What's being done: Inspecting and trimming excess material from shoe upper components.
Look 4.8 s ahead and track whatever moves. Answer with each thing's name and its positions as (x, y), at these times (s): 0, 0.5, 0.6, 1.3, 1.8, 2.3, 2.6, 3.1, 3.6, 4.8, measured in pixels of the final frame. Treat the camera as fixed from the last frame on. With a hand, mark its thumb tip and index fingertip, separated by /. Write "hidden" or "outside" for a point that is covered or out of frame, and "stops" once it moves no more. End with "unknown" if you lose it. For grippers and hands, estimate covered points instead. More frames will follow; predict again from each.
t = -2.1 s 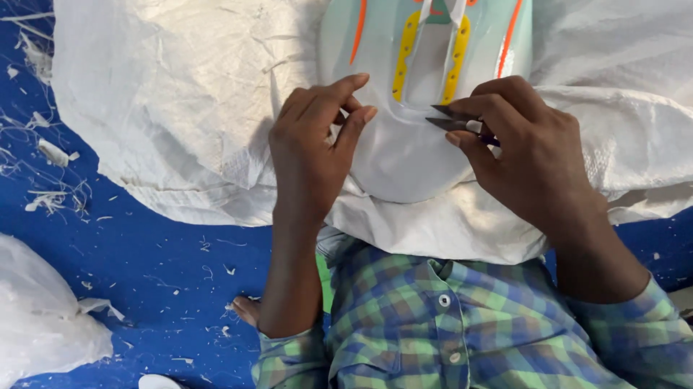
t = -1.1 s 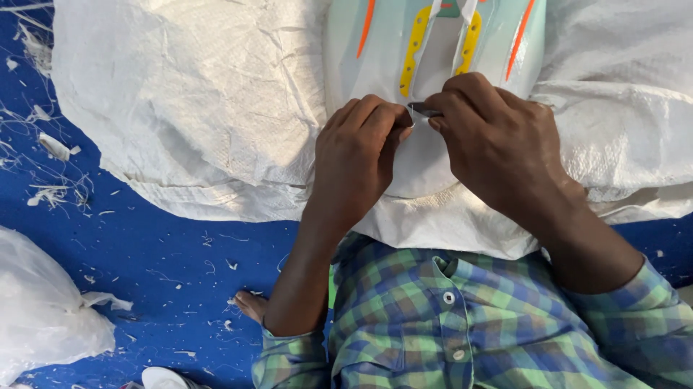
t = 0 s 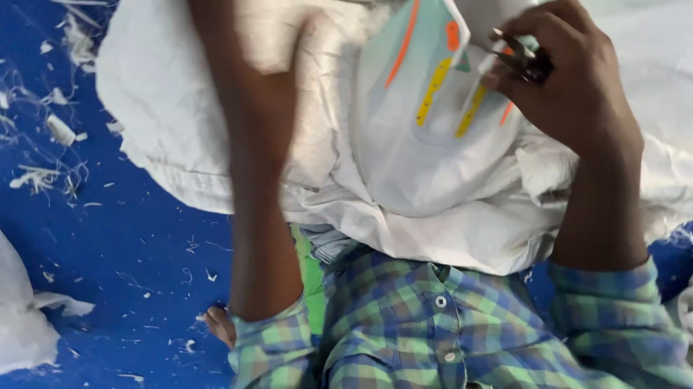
thread snips: (522, 58) (568, 85) (572, 86) (676, 44) (628, 57) (664, 57) (604, 131) (587, 75) outside (604, 42)
white and mint shoe upper: (439, 103) (466, 81) (467, 79) outside outside outside outside outside (523, 17) outside
left hand: (298, 29)/outside (472, 27)/outside (459, 6)/outside (418, 85)/outside outside outside outside outside outside outside
right hand: (494, 80)/(513, 48) (505, 98)/(543, 64) (505, 97)/(543, 65) (638, 27)/(672, 22) (568, 49)/(600, 25) (599, 42)/(628, 23) (643, 24)/(644, 25) outside outside (558, 20)/outside

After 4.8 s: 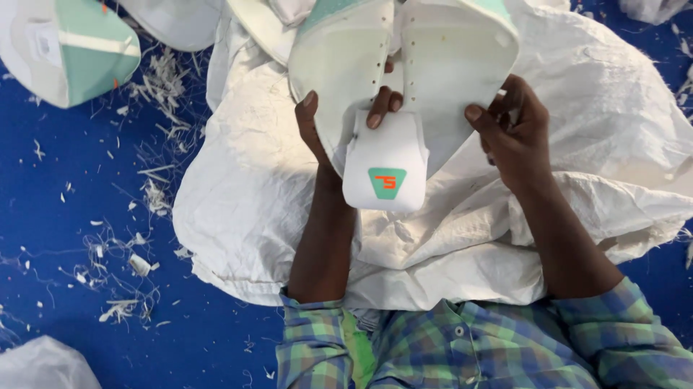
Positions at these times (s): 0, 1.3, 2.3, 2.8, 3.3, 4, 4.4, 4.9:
thread snips: (504, 119) (671, 155) (562, 140) hidden hidden hidden hidden hidden
white and mint shoe upper: (401, 81) outside hidden hidden hidden hidden hidden hidden
white and mint shoe upper: hidden (369, 55) outside (486, 95) (373, 58) (347, 80) (330, 100) (352, 62)
white and mint shoe upper: (265, 24) (265, 24) (265, 24) (265, 24) (265, 24) (403, 44) (395, 43) (406, 40)
large white woven sack: (433, 205) (435, 104) (443, 162) stops
left hand: (291, 104)/(350, 66) (374, 111)/(348, 74) (428, 133)/(422, 101) (452, 168)/(444, 144) (437, 180)/(384, 115) (346, 166)/(340, 141) (317, 172)/(303, 148) (331, 178)/(319, 145)
right hand: (467, 111)/(480, 89) (640, 153)/(667, 143) (545, 117)/(532, 100) (530, 102)/(544, 63) (439, 86)/(432, 54) (394, 132)/(393, 115) (405, 114)/(406, 101) (374, 105)/(362, 82)

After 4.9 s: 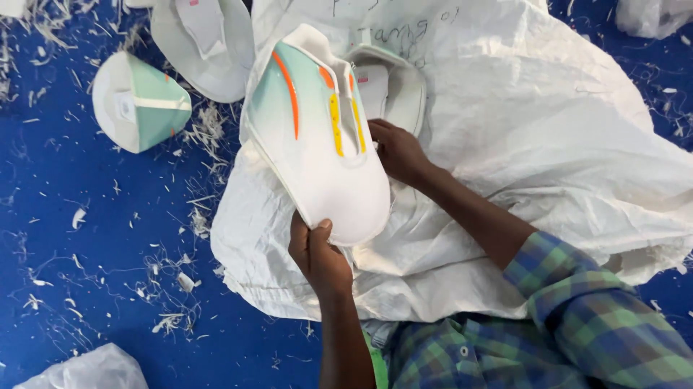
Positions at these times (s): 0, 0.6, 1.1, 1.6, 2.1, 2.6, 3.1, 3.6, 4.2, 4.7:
thread snips: hidden hidden (494, 181) (481, 182) (459, 190) (417, 196) (411, 198) (406, 200) (385, 141) (521, 112)
white and mint shoe upper: (319, 135) (358, 147) (409, 176) (398, 175) (395, 174) (394, 177) (394, 176) (392, 179) (397, 185) (435, 138)
white and mint shoe upper: (390, 92) (353, 112) (324, 128) stops
left hand: (326, 224)/(315, 195) (331, 226)/(314, 190) (390, 248)/(355, 220) (418, 199)/(410, 195) (403, 189)/(397, 191) (404, 191)/(397, 192) (384, 189)/(379, 191) (390, 195)/(383, 194) (351, 207)/(348, 205) (375, 200)/(362, 189)
right hand: (373, 147)/(360, 129) (438, 125)/(422, 121) (464, 187)/(469, 150) (455, 194)/(462, 155) (454, 206)/(453, 162) (423, 207)/(430, 196) (412, 209)/(423, 193) (407, 207)/(413, 199) (381, 154)/(388, 126) (482, 109)/(494, 115)

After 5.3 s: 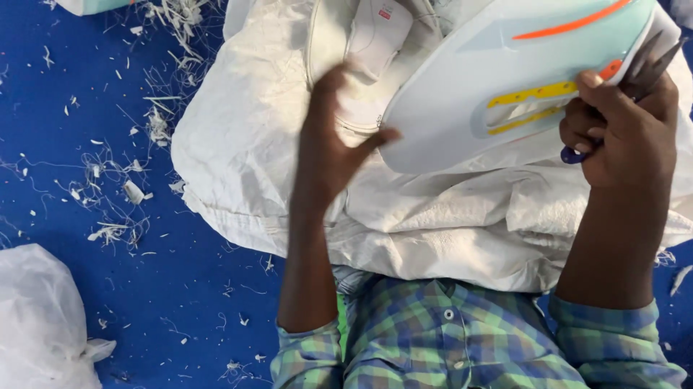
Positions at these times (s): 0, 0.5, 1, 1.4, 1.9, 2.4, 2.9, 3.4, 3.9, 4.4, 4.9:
thread snips: (633, 84) (632, 86) (594, 119) (592, 141) (617, 122) (584, 133) (552, 146) (572, 138) (534, 155) (525, 156) (538, 129)
white and mint shoe upper: (520, 86) (513, 84) (511, 97) (580, 46) (541, 47) (543, 40) (513, 43) (516, 50) (483, 61) (435, 31) (425, 33)
left hand: (384, 116)/(327, 63) (361, 87)/(299, 39) (402, 55)/(407, 46) (454, 83)/(426, 5) (476, 118)/(484, 105) (552, 136)/(531, 43) (449, 82)/(433, 40) (379, 56)/(374, 51) (350, 54)/(343, 44) (391, 79)/(383, 47) (376, 122)/(368, 81)
right hand: (586, 75)/(595, 71) (586, 84)/(594, 77) (555, 114)/(566, 93) (551, 118)/(568, 115) (670, 84)/(628, 95) (553, 123)/(567, 81) (513, 149)/(534, 105) (531, 138)/(535, 98) (490, 159)/(502, 123) (482, 157)/(484, 130) (516, 123)/(517, 86)

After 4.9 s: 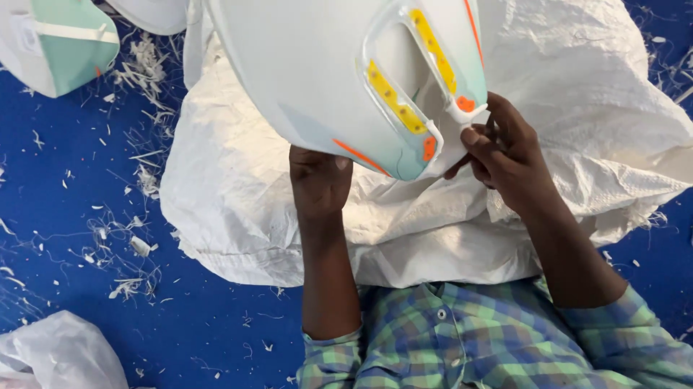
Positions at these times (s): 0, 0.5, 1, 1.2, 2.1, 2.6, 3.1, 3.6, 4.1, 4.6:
thread snips: (494, 135) (505, 143) (474, 161) (486, 149) (482, 133) (453, 159) (495, 151) (493, 149) (497, 146) (497, 87)
white and mint shoe upper: (363, 76) (351, 72) (356, 77) (382, 109) (388, 101) (388, 95) (405, 90) (390, 81) (303, 63) (319, 89)
left hand: (341, 161)/(325, 128) (365, 146)/(354, 122) (360, 144)/(349, 121) (355, 141)/(342, 112) (431, 155)/(411, 129) (428, 153)/(419, 152) (420, 157)/(410, 167) (375, 146)/(368, 118) (349, 164)/(337, 145) (367, 162)/(357, 140)
right hand: (470, 135)/(465, 98) (467, 133)/(487, 103) (433, 160)/(451, 150) (447, 161)/(463, 150) (462, 146)/(462, 103) (435, 172)/(436, 147) (463, 152)/(474, 91) (464, 143)/(452, 102) (479, 103)/(479, 71) (474, 68)/(457, 65)

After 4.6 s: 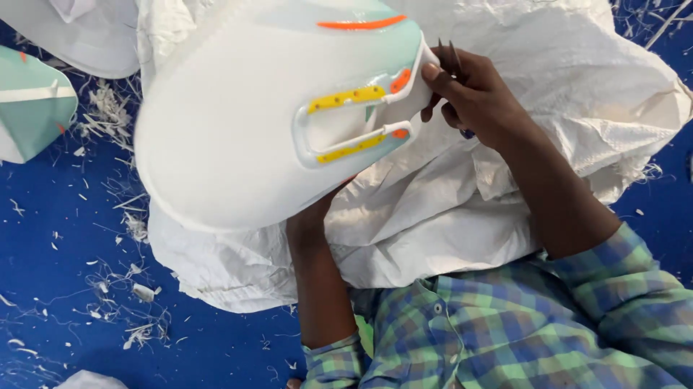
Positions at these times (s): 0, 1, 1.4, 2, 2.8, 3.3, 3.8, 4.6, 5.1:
thread snips: (457, 81) (446, 81) (429, 128) (427, 133) (467, 126) (495, 110) (441, 134) (400, 164) (395, 162)
white and mint shoe upper: (287, 108) (320, 78) (295, 66) (312, 82) (374, 87) (374, 116) (377, 142) stops
left hand: (348, 171)/(336, 151) (294, 140)/(304, 116) (310, 142)/(314, 121) (311, 148)/(298, 123) (331, 154)/(328, 133) (311, 177)/(321, 150) (389, 169)/(385, 167) (388, 172)/(387, 167) (369, 181)/(367, 174)
right hand: (431, 67)/(416, 65) (429, 79)/(421, 108) (392, 144)/(389, 93) (392, 140)/(392, 122) (441, 105)/(422, 94) (461, 110)/(455, 87) (421, 149)/(425, 111) (405, 173)/(403, 160) (400, 172)/(401, 160)

